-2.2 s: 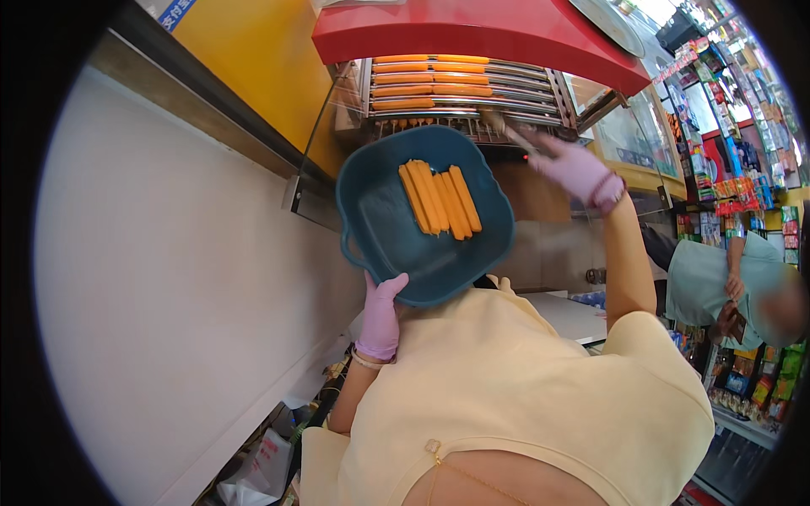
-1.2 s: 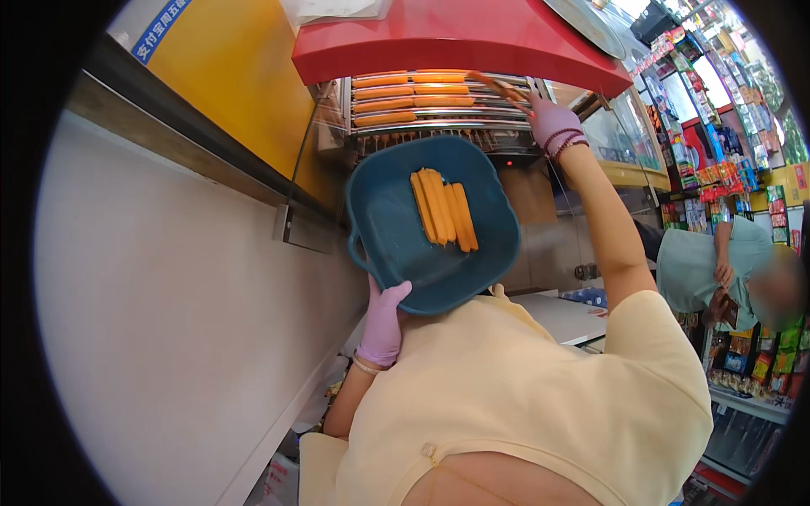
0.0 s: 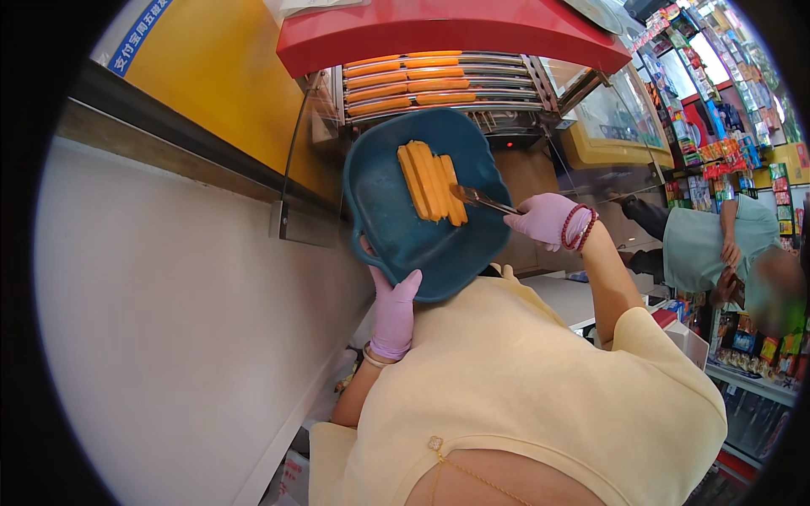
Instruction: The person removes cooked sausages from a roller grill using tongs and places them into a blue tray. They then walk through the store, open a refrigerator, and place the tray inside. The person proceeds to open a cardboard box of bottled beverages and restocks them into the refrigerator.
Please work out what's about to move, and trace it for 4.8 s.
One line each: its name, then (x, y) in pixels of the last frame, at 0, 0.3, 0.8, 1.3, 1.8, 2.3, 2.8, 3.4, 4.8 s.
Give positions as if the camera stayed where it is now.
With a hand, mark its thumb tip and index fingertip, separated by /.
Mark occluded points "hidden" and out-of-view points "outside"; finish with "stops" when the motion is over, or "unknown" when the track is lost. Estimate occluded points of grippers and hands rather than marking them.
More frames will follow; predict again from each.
metal tongs: (487, 202) (486, 203) (535, 85) (518, 136) (495, 198) (496, 164) (512, 62) (484, 184) (470, 202)
orange sausage: (456, 188) (460, 190) (510, 70) (481, 55) (487, 53) stops
orange sausage: hidden hidden (469, 192) (469, 192) (461, 185) (456, 151) (490, 59) stops
right hand: (507, 221)/(523, 229) (504, 217)/(521, 230) (546, 105)/(556, 100) (524, 58)/(534, 55) (510, 218)/(524, 218) (515, 186)/(520, 177) (533, 69)/(535, 60) (505, 206)/(515, 202) (493, 214)/(506, 217)

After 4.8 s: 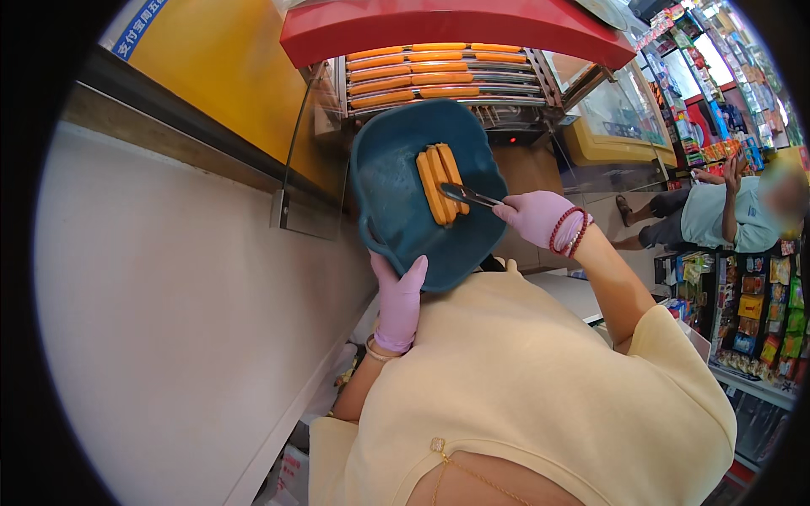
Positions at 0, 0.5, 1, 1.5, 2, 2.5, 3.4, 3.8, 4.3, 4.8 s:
metal tongs: (473, 196) (485, 182) (463, 198) (529, 72) (485, 152) (478, 165) (498, 160) (476, 183) (536, 110) (546, 92)
orange sausage: hidden (440, 162) (427, 189) (503, 69) stops
orange sausage: hidden hidden hidden hidden hidden (440, 147) (508, 80) stops
orange sausage: hidden hidden hidden hidden hidden hidden (450, 170) (449, 170) (501, 88) (515, 92)
left hand: (421, 257)/(383, 224) (412, 249)/(382, 222) (420, 247)/(388, 217) (417, 249)/(390, 220) (417, 249)/(383, 221) (418, 245)/(384, 217) (417, 245)/(382, 216) (416, 245)/(379, 219) (411, 247)/(378, 221) (405, 250)/(374, 225)
right hand: (496, 208)/(510, 212) (515, 199)/(517, 194) (487, 210)/(493, 197) (541, 86)/(548, 80) (521, 165)/(523, 153) (509, 187)/(512, 172) (523, 173)/(529, 158) (500, 201)/(500, 197) (549, 134)/(556, 116) (558, 109)/(565, 93)

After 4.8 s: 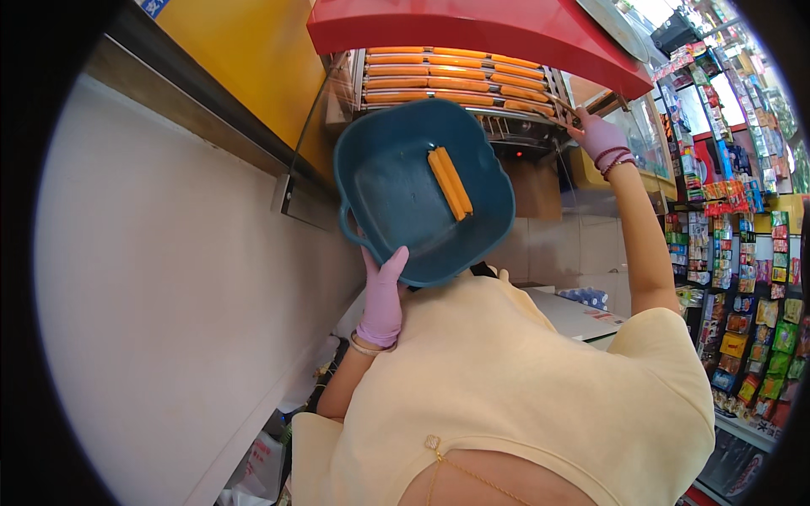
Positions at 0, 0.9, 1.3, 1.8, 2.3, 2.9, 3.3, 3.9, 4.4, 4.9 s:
blue plastic tray: (424, 191) (420, 192) (416, 191) (419, 192) (424, 191) (434, 200) (423, 201) (411, 217) (420, 218) (417, 220)
metal tongs: (559, 111) (497, 172) (462, 206) (469, 199) (468, 205) (455, 207) (508, 135) (516, 100) (528, 107) (511, 81)
orange sausage: (445, 186) (445, 186) (422, 193) (444, 190) (434, 197) (397, 235) stops
orange sausage: (456, 180) (456, 180) (456, 180) (456, 180) (429, 180) (399, 210) stops
left hand: (403, 249)/(374, 221) (405, 252)/(370, 222) (400, 254)/(368, 224) (400, 253)/(369, 224) (401, 257)/(376, 228) (399, 255)/(397, 235) (391, 257)/(396, 241) (377, 278)/(383, 262) (388, 274)/(388, 250) (391, 277)/(384, 254)
right hand: (569, 130)/(578, 115) (511, 200)/(525, 181) (478, 230)/(490, 207) (487, 227)/(501, 202) (483, 230)/(497, 207) (476, 235)/(486, 214) (520, 162)/(528, 158) (521, 116)/(536, 115) (530, 122)/(546, 118) (516, 99)/(534, 91)

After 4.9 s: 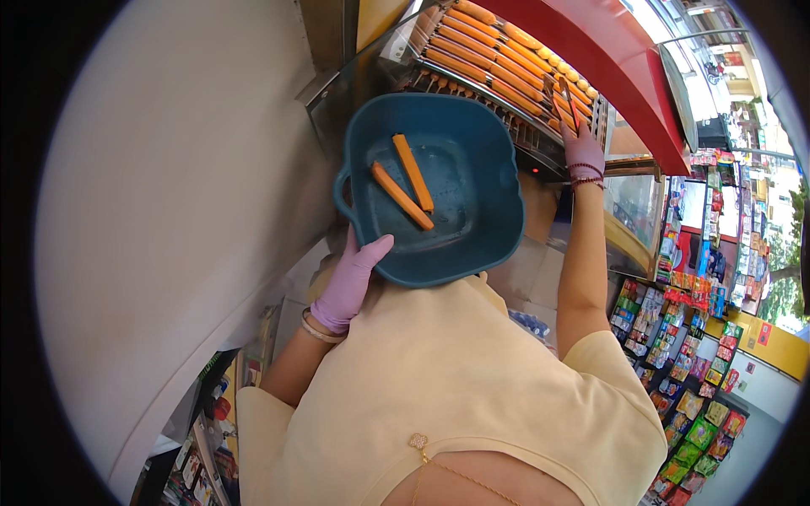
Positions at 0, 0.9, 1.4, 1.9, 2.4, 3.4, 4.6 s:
blue plastic tray: (433, 190) (419, 188) (420, 189) (429, 187) (453, 191) (521, 212) (498, 320)
metal tongs: (563, 104) (523, 46) (528, 45) (557, 88) (549, 163) (579, 264) (531, 376)
clear plastic cup of skewers: hidden hidden hidden hidden hidden (460, 150) (502, 152)
left hand: (385, 238)/(380, 211) (375, 241)/(365, 212) (376, 241)/(365, 213) (380, 236)/(376, 211) (397, 225)/(401, 212) (345, 164)/(335, 146) (461, 117)/(465, 113)
right hand: (562, 122)/(578, 123) (533, 35)/(553, 20) (534, 37)/(556, 22) (561, 110)/(561, 112) (533, 197)/(520, 195) (548, 267)/(539, 267) (494, 374)/(494, 364)

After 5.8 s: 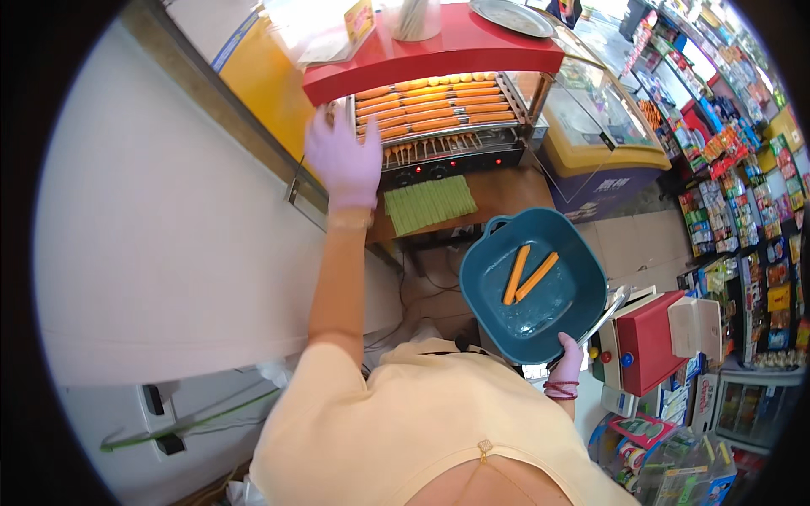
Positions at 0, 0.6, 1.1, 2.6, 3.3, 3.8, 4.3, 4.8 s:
blue plastic tray: (533, 286) (526, 292) (538, 307) (546, 411) outside outside outside outside
metal tongs: (601, 319) (596, 318) (606, 340) (554, 498) outside outside outside hidden
glass grill door: (321, 183) (320, 169) (376, 123) hidden hidden hidden hidden hidden
left hand: (376, 119)/(341, 101) (336, 163)/(308, 159) (424, 127)/(405, 97) (561, 289)/(569, 276) outside outside outside outside
right hand: (563, 333)/(560, 327) (560, 335)/(558, 333) (567, 356)/(563, 350) (521, 473)/(523, 466) outside outside outside unknown

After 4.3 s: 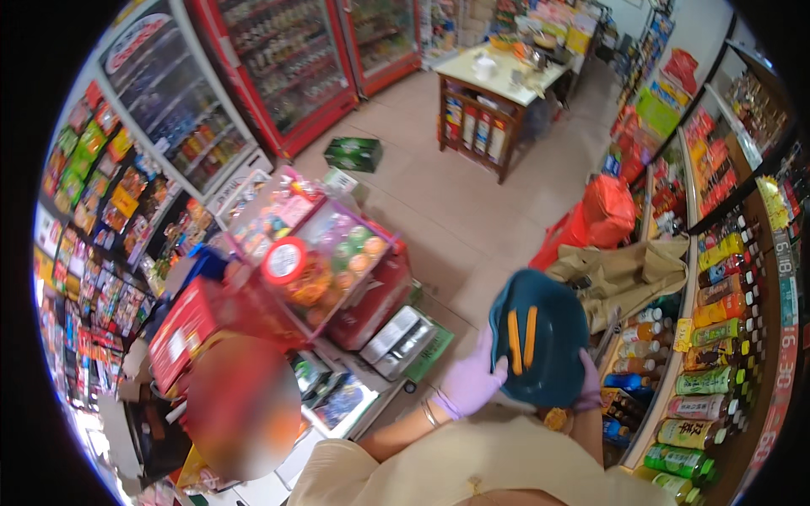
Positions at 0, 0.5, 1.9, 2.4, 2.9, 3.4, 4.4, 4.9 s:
blue plastic tray: (539, 339) (531, 172) (297, 82) (242, 115) (189, 145) (153, 191) (155, 126) (191, 79)
metal tongs: (578, 293) (582, 142) (331, 78) (269, 93) (177, 128) (147, 149) (179, 107) (223, 80)
glass refrigerator door: (175, 114) (175, 114) (175, 114) (175, 114) (175, 114) (161, 103) (168, 94) (218, 56)
left hand: (507, 361)/(487, 323) (496, 201)/(482, 193) (308, 94)/(297, 102) (248, 128)/(243, 134) (198, 152)/(194, 161) (161, 197)/(158, 205) (145, 147)/(148, 143) (184, 87)/(184, 86)
right hand: (586, 348)/(571, 344) (579, 161)/(566, 162) (328, 77)/(324, 84) (272, 94)/(271, 100) (186, 123)/(186, 128) (148, 155)/(147, 154) (175, 113)/(179, 116) (220, 85)/(223, 88)

